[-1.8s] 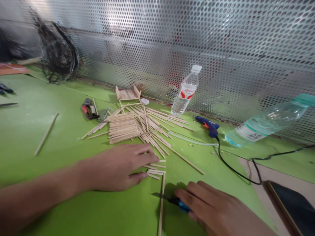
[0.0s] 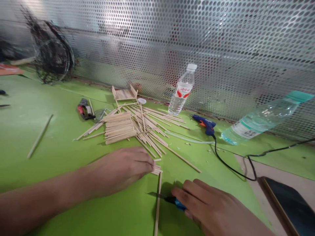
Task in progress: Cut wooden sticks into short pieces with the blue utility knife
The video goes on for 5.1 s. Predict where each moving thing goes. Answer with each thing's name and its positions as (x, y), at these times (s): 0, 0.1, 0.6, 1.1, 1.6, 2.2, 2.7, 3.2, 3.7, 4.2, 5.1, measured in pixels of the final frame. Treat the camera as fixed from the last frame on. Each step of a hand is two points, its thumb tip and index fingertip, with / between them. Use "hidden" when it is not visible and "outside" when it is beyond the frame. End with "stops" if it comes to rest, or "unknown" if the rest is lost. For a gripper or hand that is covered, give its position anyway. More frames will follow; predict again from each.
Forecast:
blue utility knife: (180, 204) (180, 204) (179, 203) (177, 203) (171, 199) (169, 199) (169, 199) (170, 196) (172, 198) (175, 200) (179, 204)
left hand: (148, 171)/(156, 174) (148, 170)/(153, 173) (148, 169)/(153, 170) (146, 170)/(156, 171) (147, 169)/(156, 171) (147, 170)/(155, 172) (148, 171)/(153, 171) (147, 170)/(153, 172) (145, 171)/(157, 171) (148, 173)/(159, 174) (146, 192)/(157, 198)
right hand: (201, 209)/(172, 195) (201, 210)/(172, 196) (205, 213)/(172, 197) (205, 219)/(170, 199) (204, 221)/(170, 197) (204, 221)/(169, 195) (202, 222)/(168, 193) (197, 214)/(170, 194) unknown

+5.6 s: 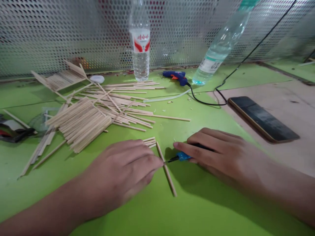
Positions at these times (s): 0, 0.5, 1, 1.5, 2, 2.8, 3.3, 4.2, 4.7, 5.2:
blue utility knife: (184, 156) (185, 154) (186, 153) (184, 153) (185, 153) (187, 154) (185, 154) (188, 152) (184, 155) (188, 152)
left hand: (153, 169)/(159, 169) (155, 167)/(163, 165) (156, 168)/(164, 164) (154, 168)/(164, 163) (156, 168)/(165, 163) (157, 168)/(169, 153) (161, 173)/(170, 156) (157, 168)/(169, 159) (164, 182)/(169, 154) (165, 174)/(168, 160)
right hand: (194, 157)/(175, 146) (202, 154)/(178, 146) (206, 152)/(180, 144) (204, 152)/(180, 144) (204, 152)/(179, 145) (207, 151)/(180, 145) (205, 153)/(178, 146) (209, 149)/(179, 145) (206, 151)/(177, 147) (209, 147)/(180, 144)

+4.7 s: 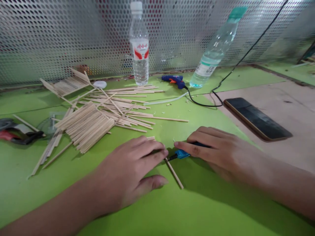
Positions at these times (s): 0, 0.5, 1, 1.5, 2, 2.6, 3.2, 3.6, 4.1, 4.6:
blue utility knife: (183, 153) (187, 150) (183, 156) (179, 159) (181, 159) (181, 159) (178, 159) (180, 158) (182, 156) (184, 157)
wooden stick: (169, 165) (171, 164) (166, 169) (161, 172) (159, 169) stops
left hand: (165, 179)/(169, 153) (165, 171)/(168, 159) (167, 180)/(166, 159) (169, 199)/(163, 152) (168, 189)/(160, 150) (169, 191)/(160, 150) (173, 195)/(162, 153) (171, 191)/(164, 156) (172, 186)/(163, 155) (173, 183)/(163, 155)
right hand: (204, 150)/(176, 146) (206, 146)/(179, 143) (199, 153)/(176, 148) (196, 159)/(173, 150) (198, 158)/(175, 151) (202, 156)/(174, 152) (200, 158)/(173, 151) (204, 156)/(174, 151) stops

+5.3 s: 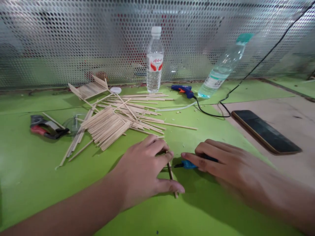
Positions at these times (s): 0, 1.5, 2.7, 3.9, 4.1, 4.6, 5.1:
blue utility knife: (190, 164) (189, 165) (188, 164) (193, 164) (203, 164) stops
left hand: (184, 186)/(173, 157) (183, 188)/(174, 157) (185, 189)/(174, 155) (167, 164)/(167, 169) (166, 164)/(168, 171) (169, 164)/(169, 168) (168, 164)/(168, 168)
right hand: (213, 164)/(184, 157) (209, 167)/(184, 158) (206, 169)/(183, 158) (202, 170)/(184, 155) (216, 147)/(198, 135) (200, 111)/(189, 103) (209, 108)/(197, 106)

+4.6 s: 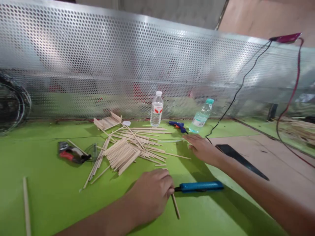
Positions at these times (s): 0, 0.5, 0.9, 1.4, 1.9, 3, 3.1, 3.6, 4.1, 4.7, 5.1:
translucent hot glue stick: (172, 141) (174, 140) (183, 127) (209, 114) (212, 114) (178, 129) (176, 128) (173, 128) stops
right hand: (191, 144)/(182, 137) (197, 142)/(188, 140) (194, 138)/(190, 135) (193, 137)/(191, 137) (202, 131)/(202, 131) (187, 134)/(185, 138) (185, 132)/(184, 136) (182, 131)/(180, 133) (184, 132)/(181, 132) (178, 136)/(179, 132) (177, 135)/(179, 131)

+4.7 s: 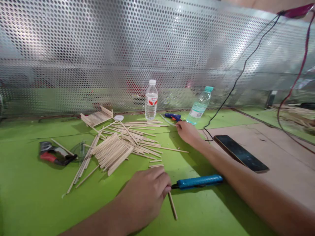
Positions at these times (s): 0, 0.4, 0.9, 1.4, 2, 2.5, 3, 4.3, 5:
translucent hot glue stick: (169, 121) (169, 120) (170, 117) (174, 122) (180, 132) (174, 137) (172, 138) stops

